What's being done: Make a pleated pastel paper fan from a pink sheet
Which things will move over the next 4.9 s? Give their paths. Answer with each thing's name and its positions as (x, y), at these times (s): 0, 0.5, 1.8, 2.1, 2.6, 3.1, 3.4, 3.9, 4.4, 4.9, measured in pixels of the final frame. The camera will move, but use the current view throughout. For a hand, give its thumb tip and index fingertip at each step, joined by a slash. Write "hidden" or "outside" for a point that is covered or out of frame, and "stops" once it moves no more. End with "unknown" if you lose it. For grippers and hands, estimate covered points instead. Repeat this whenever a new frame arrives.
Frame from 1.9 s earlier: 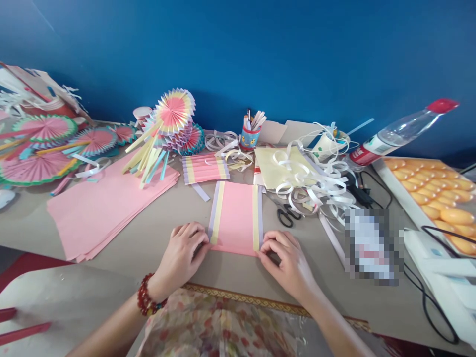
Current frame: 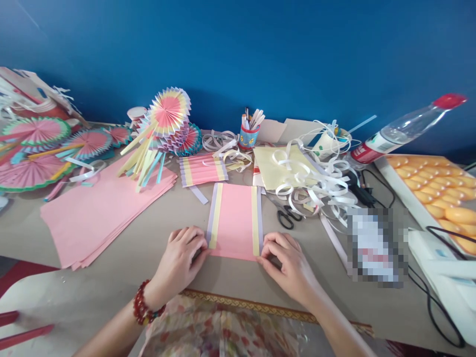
pink paper sheet with yellow and lilac borders: (235, 220) (236, 220) (235, 221) (234, 221) (236, 221) (235, 221) (235, 221) (233, 222) (228, 231) (203, 199)
left hand: (205, 246)/(205, 251) (205, 248)/(205, 252) (187, 256)/(219, 253) (192, 266)/(218, 253) (227, 324)/(238, 259) (228, 326)/(239, 259) (215, 311)/(223, 257) (205, 296)/(211, 256) (223, 286)/(220, 254) (164, 242)/(175, 222)
right hand: (264, 254)/(267, 260) (264, 254)/(268, 260) (269, 257)/(246, 256) (268, 256)/(245, 256) (261, 261)/(240, 256) (274, 275)/(259, 258) (276, 277)/(261, 258) (257, 264)/(250, 252) (238, 274)/(238, 281) (278, 268)/(271, 264)

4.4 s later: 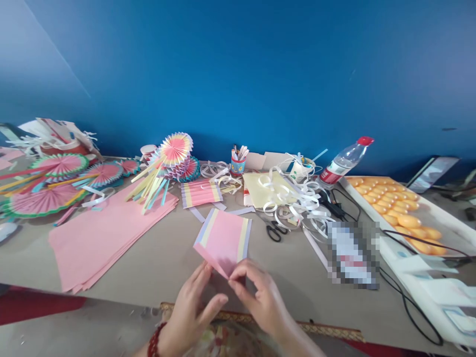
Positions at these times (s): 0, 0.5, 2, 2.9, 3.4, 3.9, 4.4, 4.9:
pink paper sheet with yellow and lilac borders: (224, 241) (205, 209) (229, 240) (233, 237) stops
left hand: (221, 292)/(218, 263) (175, 242)/(184, 226) (217, 270)/(221, 268) (214, 262)/(210, 266) (216, 259)/(208, 264) (213, 255)/(207, 261) (214, 258)/(207, 261) (214, 260)/(208, 261)
right hand: (234, 279)/(234, 285) (267, 269)/(260, 265) (253, 276)/(247, 278) (252, 267)/(254, 272) (256, 262)/(261, 268) (249, 260)/(253, 266) stops

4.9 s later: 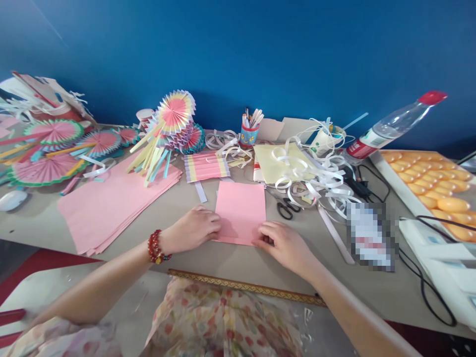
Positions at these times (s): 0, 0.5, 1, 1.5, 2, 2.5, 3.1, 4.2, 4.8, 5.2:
left hand: (220, 235)/(214, 235) (221, 235)/(214, 235) (220, 232)/(213, 234) (221, 234)/(215, 234) (221, 234)/(213, 234) (220, 233)/(212, 234) (220, 234)/(212, 233) (204, 248)/(226, 240) (201, 255)/(219, 238) (194, 244)/(205, 236)
right hand: (253, 239)/(264, 245) (253, 238)/(265, 245) (255, 239)/(264, 245) (256, 239)/(264, 245) (262, 240)/(270, 245) (263, 240)/(270, 245) (263, 241)/(270, 245) (284, 255)/(262, 244) (273, 253)/(264, 246) (267, 247)/(262, 247)

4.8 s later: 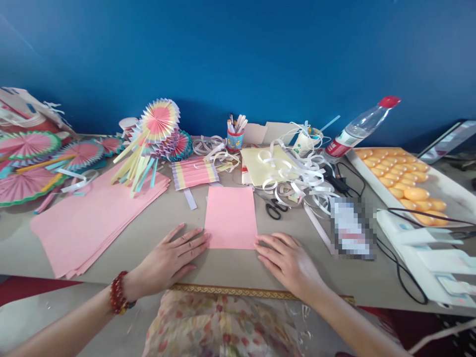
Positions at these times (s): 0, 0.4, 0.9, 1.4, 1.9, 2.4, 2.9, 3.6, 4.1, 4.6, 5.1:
pink paper sheet with yellow and lilac borders: (231, 217) (230, 217) (210, 221) (223, 220) (226, 218) stops
left hand: (193, 264)/(210, 245) (185, 254)/(196, 244) (206, 258)/(210, 236) (208, 241)/(221, 222) (212, 246)/(211, 249) (209, 240)/(209, 243) (209, 235)/(207, 240) (209, 237)/(206, 242) stops
right hand: (264, 255)/(255, 248) (258, 249)/(253, 249) (232, 269)/(222, 264) (258, 268)/(251, 256) (250, 249)/(250, 255) (250, 243)/(249, 247) (249, 238)/(252, 243) stops

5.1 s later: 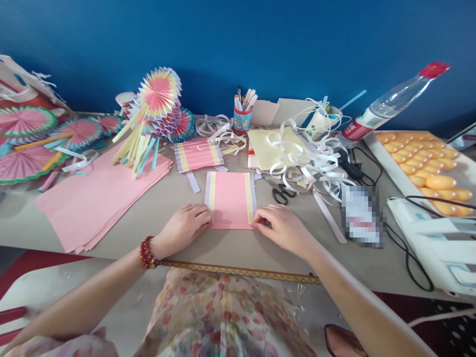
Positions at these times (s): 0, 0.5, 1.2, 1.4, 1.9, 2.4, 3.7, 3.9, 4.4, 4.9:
left hand: (211, 221)/(207, 227) (211, 221)/(208, 227) (210, 220)/(212, 221) (209, 225)/(228, 223) (210, 227)/(226, 225) (209, 230)/(225, 226) (196, 245)/(201, 229) (211, 259)/(220, 243) (199, 225)/(212, 208) (223, 233)/(233, 218)
right hand: (255, 222)/(260, 227) (255, 223)/(260, 229) (254, 225)/(259, 226) (258, 223)/(251, 225) (254, 234)/(245, 229) (244, 242)/(235, 227) (263, 236)/(255, 233) (262, 238)/(253, 238) (240, 257)/(231, 243) (252, 248)/(247, 234)

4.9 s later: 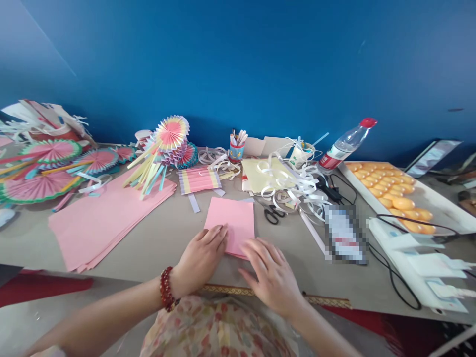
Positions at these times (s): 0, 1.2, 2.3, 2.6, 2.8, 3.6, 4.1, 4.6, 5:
left hand: (221, 251)/(229, 236) (215, 239)/(212, 245) (213, 237)/(211, 242) (213, 238)/(212, 242) (213, 238)/(212, 242) (212, 240)/(209, 246) stops
right hand: (247, 264)/(242, 249) (252, 245)/(255, 249) (253, 242)/(254, 245) (254, 243)/(254, 245) (254, 242)/(254, 246) stops

